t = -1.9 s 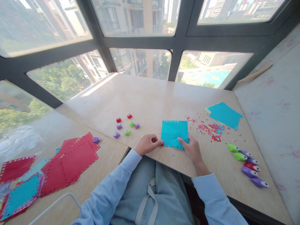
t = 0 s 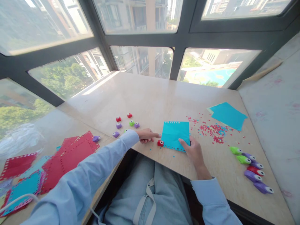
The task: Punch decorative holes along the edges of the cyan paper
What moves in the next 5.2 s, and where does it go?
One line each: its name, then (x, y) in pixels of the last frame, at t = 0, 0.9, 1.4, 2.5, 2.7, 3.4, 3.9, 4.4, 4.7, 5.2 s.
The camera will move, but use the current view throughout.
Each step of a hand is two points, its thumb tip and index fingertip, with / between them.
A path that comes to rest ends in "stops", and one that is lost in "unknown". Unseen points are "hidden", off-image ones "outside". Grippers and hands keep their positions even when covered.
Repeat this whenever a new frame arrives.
left hand: (163, 139)/(153, 142) (165, 144)/(159, 142) (166, 144)/(157, 142) (164, 143)/(157, 142) (163, 141)/(158, 142) (162, 140)/(163, 140) (157, 140)/(162, 139) (158, 143)/(162, 140) (161, 142)/(164, 140) (165, 141)/(163, 141)

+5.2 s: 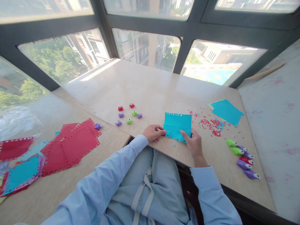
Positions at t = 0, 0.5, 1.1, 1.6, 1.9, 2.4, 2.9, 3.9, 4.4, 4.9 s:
cyan paper with punched edges: (178, 128) (177, 126) (178, 126) (180, 125) (181, 125) (183, 124) (180, 125) (176, 126) (173, 127) (174, 128)
left hand: (166, 131)/(165, 132) (167, 132)/(166, 134) (164, 134)/(165, 136) (163, 133)/(164, 135) (162, 131)/(162, 134) (164, 135)/(164, 131) (164, 137)/(165, 136) (162, 135)/(160, 139) (164, 137)/(165, 138) (164, 138)/(165, 139)
right hand: (182, 131)/(184, 133) (182, 130)/(185, 135) (182, 129)/(186, 134) (184, 129)/(187, 133) (186, 128)/(188, 133) (188, 129)/(190, 132) (185, 130)/(186, 131) (185, 130)/(190, 125) (166, 139)/(163, 134) (169, 138)/(164, 136)

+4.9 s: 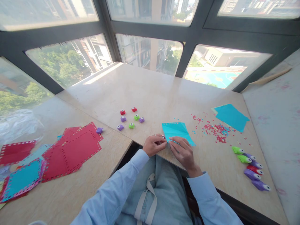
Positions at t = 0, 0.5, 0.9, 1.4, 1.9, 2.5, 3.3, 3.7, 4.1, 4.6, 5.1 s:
cyan paper with punched edges: (177, 134) (179, 134) (182, 133) (184, 132) (184, 133) (188, 135) (179, 136) stops
small red craft punch: (162, 139) (162, 138) (161, 138) (161, 138) (161, 138) (161, 135) (151, 131) (153, 132) (149, 129) (146, 129) (146, 129)
left hand: (167, 144)/(168, 145) (161, 140)/(161, 142) (150, 126)/(149, 129) (157, 134)/(156, 135) (160, 132)/(159, 131) (163, 135)/(161, 132) (152, 130)/(153, 126) (154, 131)/(155, 127) (153, 130)/(151, 125) (148, 130)/(147, 126) (147, 129)/(146, 125)
right hand: (172, 144)/(167, 142) (175, 143)/(171, 140) (177, 141)/(174, 139) (177, 140)/(174, 138) (178, 139)/(175, 138) (180, 144)/(178, 142) (173, 149)/(171, 147) (186, 145)/(185, 142) (193, 146)/(193, 142) (195, 144)/(194, 142) (196, 143)/(195, 142)

